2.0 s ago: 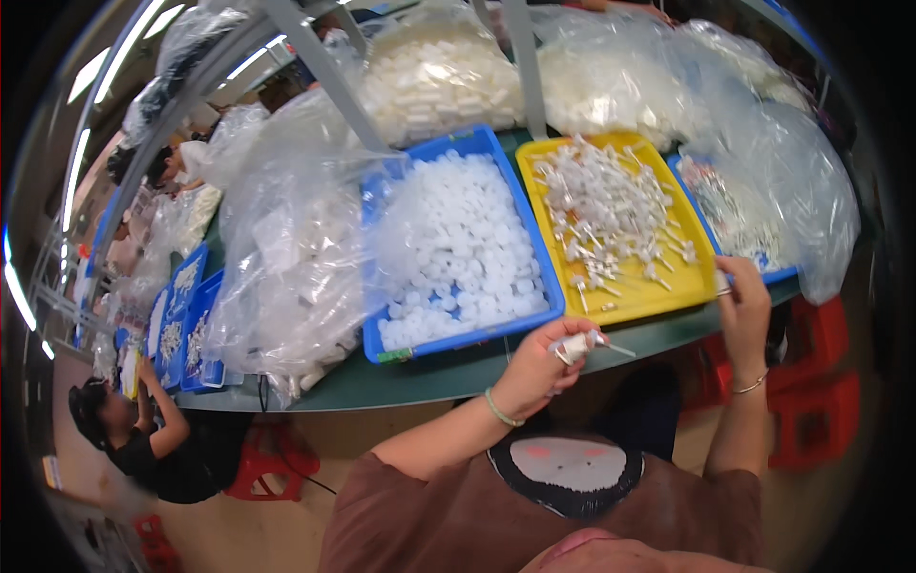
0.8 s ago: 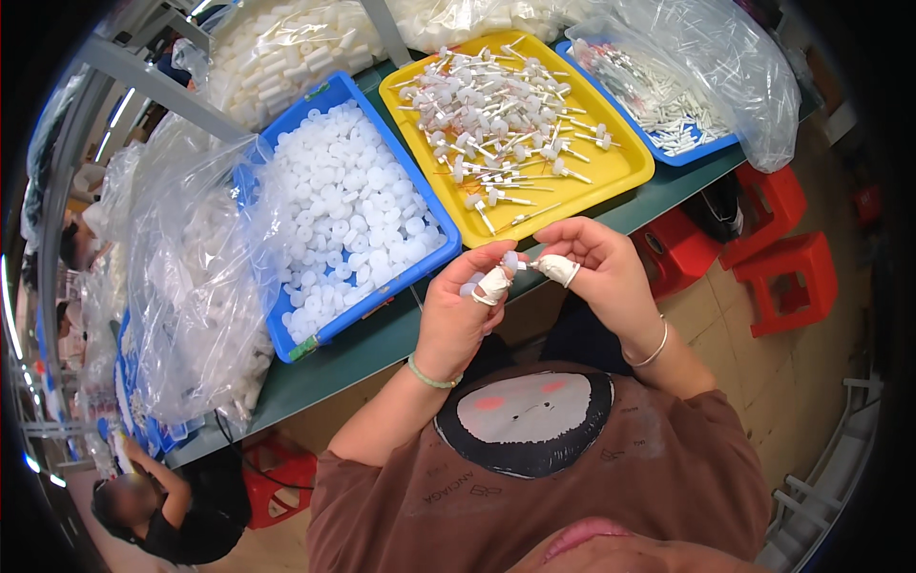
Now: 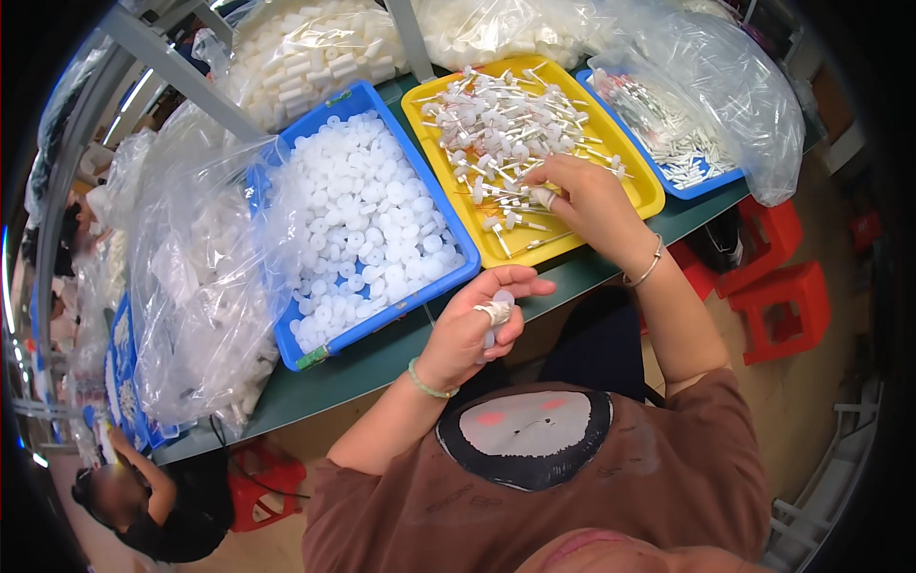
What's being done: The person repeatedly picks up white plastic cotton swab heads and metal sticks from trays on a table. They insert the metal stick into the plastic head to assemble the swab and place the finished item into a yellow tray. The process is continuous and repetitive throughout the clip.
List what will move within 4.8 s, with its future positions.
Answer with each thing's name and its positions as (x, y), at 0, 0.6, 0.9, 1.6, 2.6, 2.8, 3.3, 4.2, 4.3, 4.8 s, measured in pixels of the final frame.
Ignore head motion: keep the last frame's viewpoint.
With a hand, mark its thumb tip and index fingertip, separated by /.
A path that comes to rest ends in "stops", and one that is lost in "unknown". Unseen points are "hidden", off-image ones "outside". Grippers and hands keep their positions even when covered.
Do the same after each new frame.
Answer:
handful of white plastic heads: (492, 327) (489, 334) (483, 326) (481, 329) (481, 332) (482, 332) (481, 339) (492, 350) stops
round white plastic head: (504, 298) (506, 288) (501, 283) (507, 278) (512, 280) (511, 279) (510, 281) (521, 283) (517, 279) (525, 283)
thin metal stick: hidden hidden hidden hidden (515, 132) (533, 212) (551, 289) (531, 288) (526, 283) (534, 290)
left hand: (509, 300)/(530, 279) (500, 281)/(532, 274) (490, 279)/(524, 266) (496, 283)/(522, 261) (496, 284)/(520, 261) (495, 283)/(519, 260) (496, 283)/(516, 257) (513, 287)/(521, 283) (511, 285)/(520, 276) (518, 291)/(521, 283)
right hand: (548, 193)/(537, 181) (526, 180)/(519, 169) (549, 227)/(547, 212) (536, 162)/(526, 150) (521, 156)/(514, 146) (542, 235)/(544, 218) (561, 302)/(563, 284) (541, 298)/(543, 285) (536, 296)/(540, 286) (538, 307)/(541, 285)

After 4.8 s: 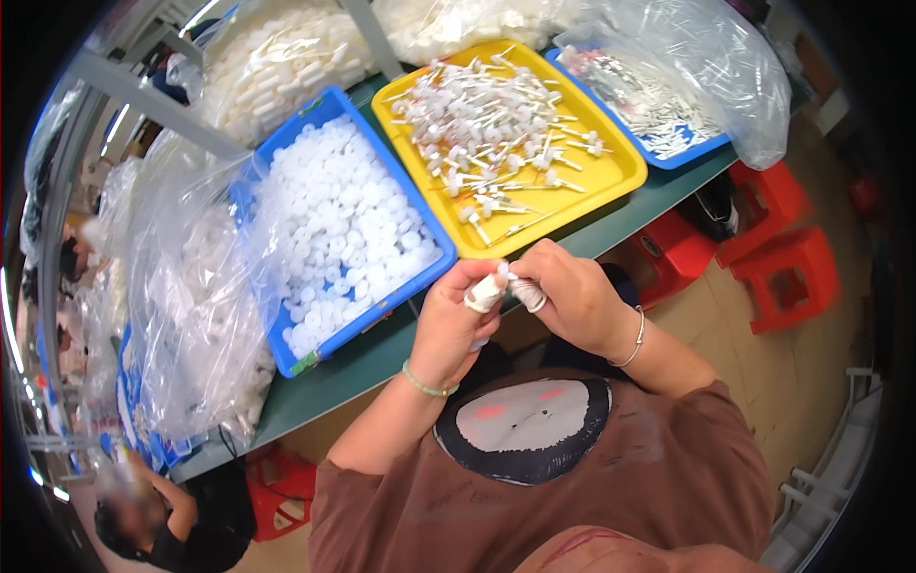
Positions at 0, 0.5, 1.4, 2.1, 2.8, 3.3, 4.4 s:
handful of white plastic heads: (478, 342) (477, 337) (485, 332) (491, 328) (477, 344) (468, 331) (490, 314)
round white plastic head: (504, 271) (499, 265) (508, 258) (516, 257) (495, 271) hidden hidden
thin metal stick: (512, 276) (528, 268) (536, 262) (536, 265) (509, 272) hidden hidden
left hand: (497, 279)/(500, 271) (491, 269)/(505, 256) (499, 264)/(514, 254) (508, 264)/(517, 249) (491, 280)/(501, 253) (477, 291)/(498, 280) (497, 272)/(514, 257)
right hand: (519, 294)/(518, 272) (661, 142)/(661, 135) (571, 270)/(562, 253) (557, 274)/(544, 260) (531, 282)/(514, 268) (555, 92)/(541, 72) (548, 246)/(541, 242)

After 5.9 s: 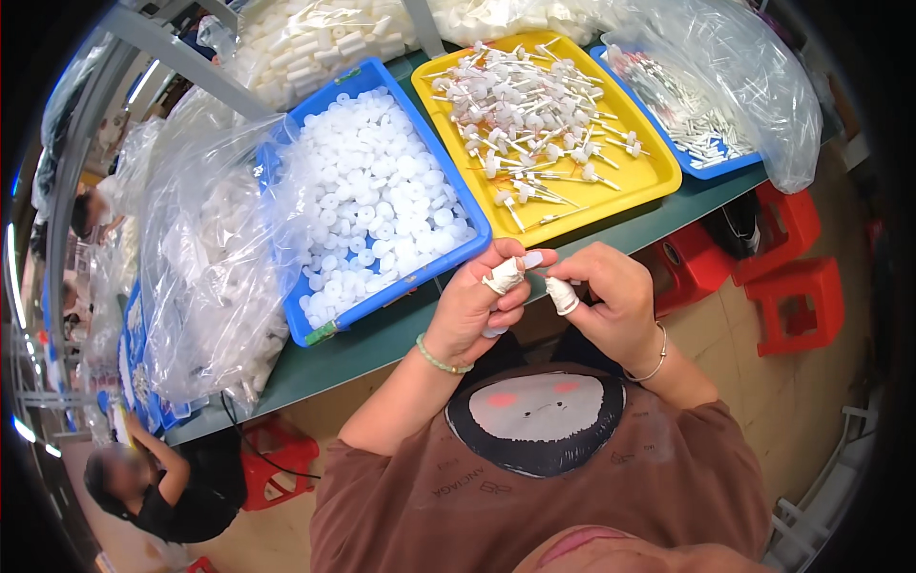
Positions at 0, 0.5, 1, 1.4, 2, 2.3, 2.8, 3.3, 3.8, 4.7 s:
handful of white plastic heads: (492, 328) (497, 315) (499, 329) (501, 328) (503, 328) (507, 319) (514, 317) (515, 319) (522, 318) hidden
round white plastic head: (531, 259) (528, 247) (531, 251) (538, 261) (543, 255) (545, 247) (553, 245) stops
thin metal stick: (540, 275) (561, 264) (561, 259) (562, 267) (572, 263) (571, 256) (578, 253) (578, 245) (577, 251) (565, 250)
left hand: (513, 262)/(530, 238) (513, 251)/(532, 222) (522, 264)/(538, 236) (531, 272)/(539, 252) (530, 267)/(543, 248) (534, 252)/(544, 240) (544, 248)/(551, 242) (540, 250)/(549, 237) (546, 257)/(552, 243) (543, 258)/(554, 231)
right hand: (557, 287)/(563, 274) (557, 271)/(564, 261) (550, 269)/(560, 239) (562, 275)/(563, 265) (720, 157)/(710, 129) (709, 148)/(699, 138) (712, 135)/(699, 118) (614, 254)/(607, 238) (601, 262)/(592, 245) (588, 264)/(582, 245)

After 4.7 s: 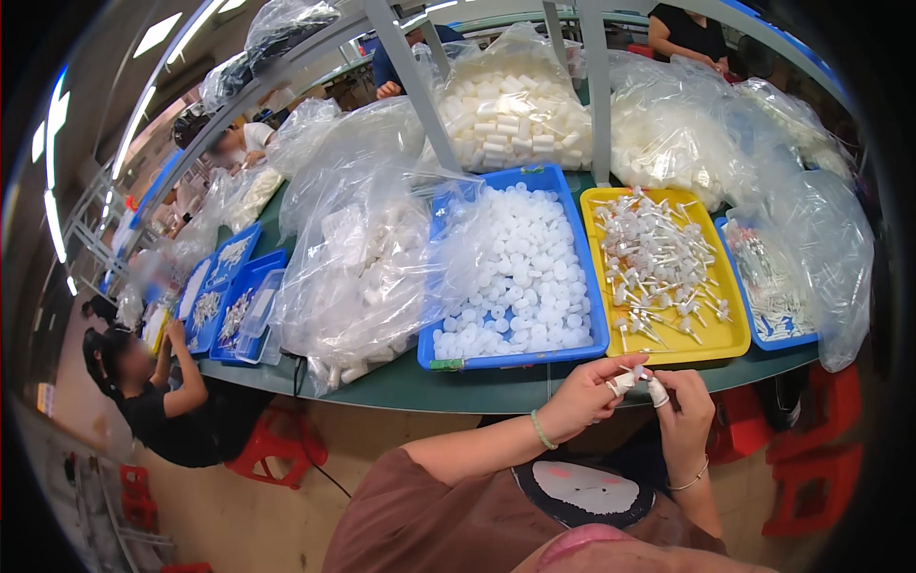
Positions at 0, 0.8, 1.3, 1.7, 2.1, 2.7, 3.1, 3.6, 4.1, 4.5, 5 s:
left hand: (631, 378)/(644, 360) (636, 366)/(652, 348) (634, 367)/(650, 351) (625, 373)/(645, 348) (625, 376)/(643, 350) (624, 381)/(643, 365) (623, 381)/(644, 369) (625, 383)/(646, 372) (626, 386)/(645, 370) (623, 379)/(641, 366) (613, 372)/(630, 383)
right hand: (660, 392)/(663, 376) (664, 374)/(659, 370) (656, 386)/(661, 380) (654, 398)/(659, 385) (654, 394)/(657, 378) (650, 399)/(652, 380) (652, 404)/(653, 386) (649, 404)/(659, 389) (653, 401)/(661, 390) (649, 402)/(656, 390) (711, 279)/(711, 264)

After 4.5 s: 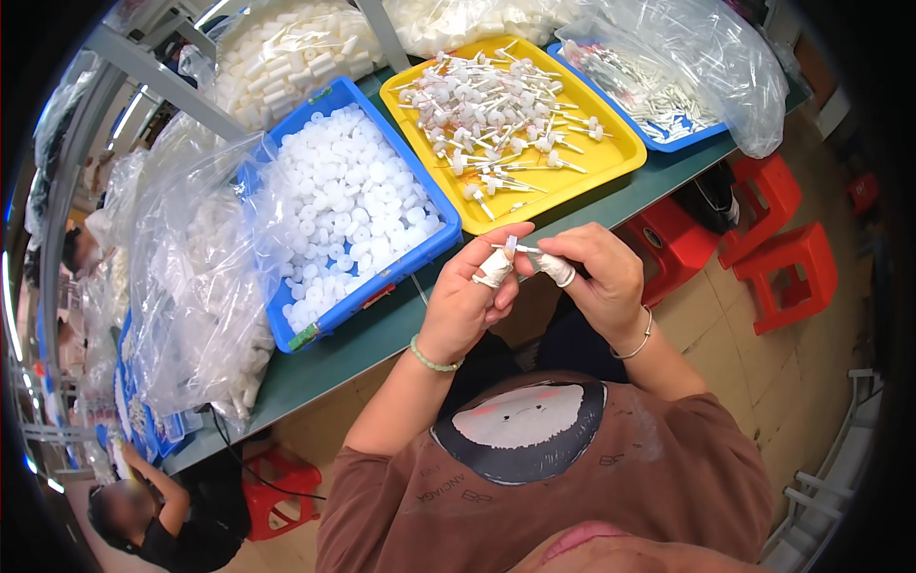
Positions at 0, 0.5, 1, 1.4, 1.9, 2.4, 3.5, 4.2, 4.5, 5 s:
handful of white plastic heads: hidden (474, 301) (482, 306) (458, 293) (470, 289) (472, 292) (472, 289) (470, 317) (473, 319) (479, 323)
round white plastic head: hidden hidden (508, 271) (480, 267) (486, 252) (488, 241) (486, 239) (492, 241) (495, 242) (509, 243)
thin metal stick: hidden hidden hidden hidden (528, 165) (540, 239) (539, 246) (541, 242) (541, 244) (522, 242)
left hand: (503, 251)/(522, 226) (487, 249)/(514, 252) (485, 263)/(515, 247) (461, 250)/(493, 240) (471, 245)/(499, 219) (467, 240)/(492, 237) (465, 238)/(487, 235) (474, 248)/(493, 228) (478, 248)/(497, 229) (500, 249)/(510, 235)
right hand: (551, 262)/(551, 245) (561, 96)/(554, 82) (527, 172)/(510, 160) (522, 174)/(516, 166) (546, 167)/(548, 157) (560, 249)/(566, 232) (557, 258)/(564, 243) (565, 254)/(565, 237) (559, 259)/(553, 232) (541, 261)/(529, 238)

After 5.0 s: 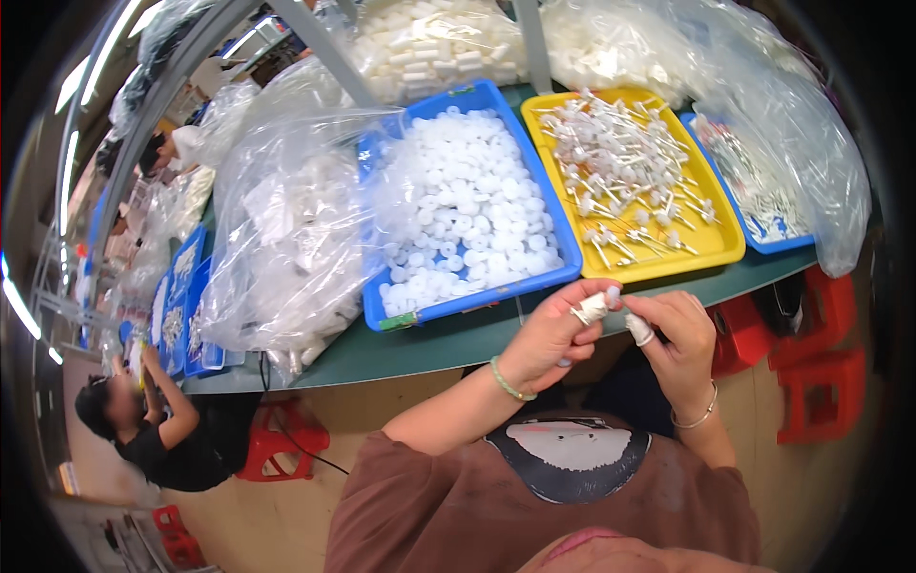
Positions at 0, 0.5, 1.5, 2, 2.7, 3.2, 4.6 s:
handful of white plastic heads: (564, 360) (565, 361) (578, 320) (580, 313) (567, 311) stops
round white plastic head: (613, 297) (612, 298) (622, 305) (631, 307) (599, 307) (609, 301) (601, 297)
left hand: (604, 300)/(615, 289) (606, 301)/(615, 292) (611, 309)/(619, 299) (623, 321)/(628, 302) (600, 313)/(603, 295) (608, 309)/(615, 292) (602, 310)/(601, 288)
right hand: (635, 322)/(634, 300) (635, 322)/(634, 303) (631, 319)/(639, 297) (643, 317)/(643, 320) (774, 230)/(778, 217) (754, 220)/(747, 205) (644, 325)/(641, 306)

